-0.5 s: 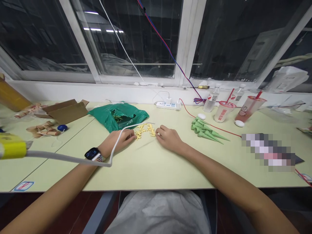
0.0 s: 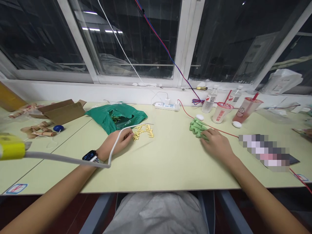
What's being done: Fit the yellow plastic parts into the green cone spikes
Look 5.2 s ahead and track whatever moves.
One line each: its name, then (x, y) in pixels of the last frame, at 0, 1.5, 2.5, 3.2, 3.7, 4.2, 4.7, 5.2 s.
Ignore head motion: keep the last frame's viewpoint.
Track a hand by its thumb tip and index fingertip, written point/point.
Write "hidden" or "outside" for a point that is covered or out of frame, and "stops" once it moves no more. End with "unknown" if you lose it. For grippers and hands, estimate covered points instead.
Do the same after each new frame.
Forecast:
green cone spike: hidden (145, 125) (138, 122) (141, 120) (148, 128) (151, 132) (153, 135) (152, 137)
small yellow plastic part: hidden hidden hidden hidden (157, 126) (154, 128) (155, 132) (155, 133)
left hand: (133, 134)/(131, 138) (146, 118)/(147, 115) (140, 114)/(142, 111) (141, 117)/(143, 110) (149, 124)/(151, 118) (152, 128)/(152, 127) (154, 133)/(151, 131) (153, 132)/(152, 134)
right hand: (204, 137)/(201, 135) (148, 129)/(147, 130) (138, 141)/(139, 141) (142, 141)/(140, 141) (161, 128)/(156, 127) (161, 131)/(154, 131) (160, 133)/(154, 135) (160, 137)/(153, 137)

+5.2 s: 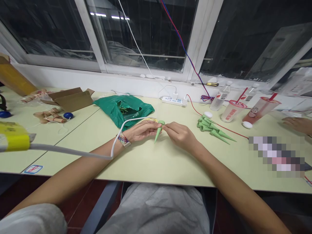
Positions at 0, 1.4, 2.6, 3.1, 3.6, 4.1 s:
green cone spike: (159, 130) (152, 119) (158, 124) (158, 126) stops
small yellow plastic part: hidden (158, 129) (162, 123) (163, 123) (164, 125) (165, 123)
left hand: (161, 125)/(160, 127) (156, 119)/(152, 112) (164, 127)/(159, 120) (162, 125)/(160, 123) (163, 127)/(162, 124) (164, 126)/(162, 121)
right hand: (168, 130)/(161, 130) (160, 131)/(159, 132) (165, 120)/(164, 128) (166, 126)/(165, 125) (166, 124)/(168, 130) (168, 121)/(168, 129)

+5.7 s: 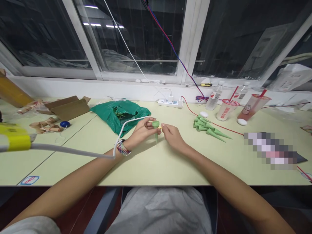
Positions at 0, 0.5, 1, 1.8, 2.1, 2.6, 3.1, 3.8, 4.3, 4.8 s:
green cone spike: (156, 129) (157, 127) (156, 129) (158, 130) (158, 132) (155, 123) (168, 117) (171, 110) stops
green cone spike: hidden hidden hidden hidden hidden hidden hidden hidden (195, 123) (165, 135)
left hand: (162, 129)/(157, 123) (161, 130)/(157, 123) (163, 132)/(158, 125) (159, 129)/(160, 129) (160, 130)/(162, 132) (159, 125)/(157, 124) (158, 127)/(156, 118) (157, 124)/(156, 123) (158, 127)/(158, 125) (164, 131)/(166, 121)
right hand: (162, 124)/(162, 134) (162, 123)/(166, 133) (162, 124)/(165, 133) (162, 125)/(164, 131) (161, 128)/(165, 133) (157, 130)/(162, 130) (170, 121)/(172, 123) (190, 121)/(189, 120) (196, 124)/(191, 121) (168, 128)/(168, 121)

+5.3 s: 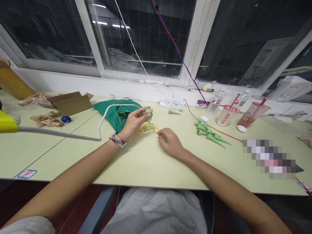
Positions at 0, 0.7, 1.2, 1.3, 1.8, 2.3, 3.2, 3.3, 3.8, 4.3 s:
green cone spike: (149, 118) (145, 113) (147, 121) (150, 124) (159, 128) (161, 130) (164, 131) (164, 131) (163, 126) (149, 121)
small yellow plastic part: hidden hidden (162, 130) (165, 127) (164, 126) (166, 124) (167, 126) (167, 126) (166, 123) hidden
left hand: (152, 115)/(151, 108) (146, 108)/(145, 109) (153, 115)/(153, 111) (155, 117)/(156, 115) (159, 125)/(161, 119) (161, 128)/(160, 124) (164, 129)/(160, 127) (164, 129)/(160, 127) (165, 126)/(159, 122) (153, 118)/(150, 115)
right hand: (160, 136)/(157, 135) (142, 135)/(141, 136) (162, 130)/(163, 128) (165, 129)/(166, 127) (165, 127)/(164, 127) (165, 126)/(167, 124) (166, 128)/(166, 127) (166, 127)/(167, 126) (165, 125)/(166, 123) (158, 133)/(157, 132)

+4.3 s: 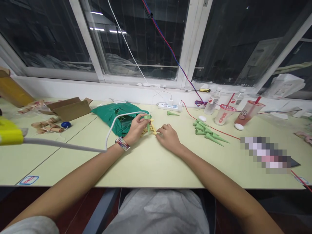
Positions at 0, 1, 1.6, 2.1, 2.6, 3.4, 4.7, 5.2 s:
green cone spike: (148, 123) (153, 129) (155, 131) (155, 132) (156, 133) (156, 132) (159, 130) (158, 129)
small yellow plastic part: (157, 133) (161, 127) (160, 129) (160, 130) stops
left hand: (151, 120)/(148, 117) (158, 126)/(155, 121) (159, 129)/(156, 123) (160, 131)/(157, 125) (160, 132)/(158, 128) (162, 130)/(158, 126) (163, 134)/(158, 127) (162, 134)/(159, 127)
right hand: (157, 134)/(157, 133) (165, 129)/(163, 128) (162, 130)/(160, 130) (163, 131)/(160, 131) (162, 131)/(160, 133) (164, 128)/(164, 131) (163, 125)/(168, 137) (163, 126)/(167, 136)

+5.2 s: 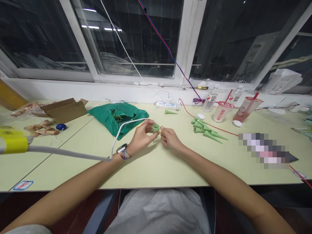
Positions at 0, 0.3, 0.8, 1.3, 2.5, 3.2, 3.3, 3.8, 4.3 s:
right hand: (161, 125)/(165, 136) (161, 130)/(163, 135) (160, 133)/(165, 137) (161, 130)/(168, 134) (159, 127)/(165, 135) (161, 125)/(164, 132) (161, 126)/(163, 129) (159, 129)/(163, 129) (160, 128)/(163, 128)

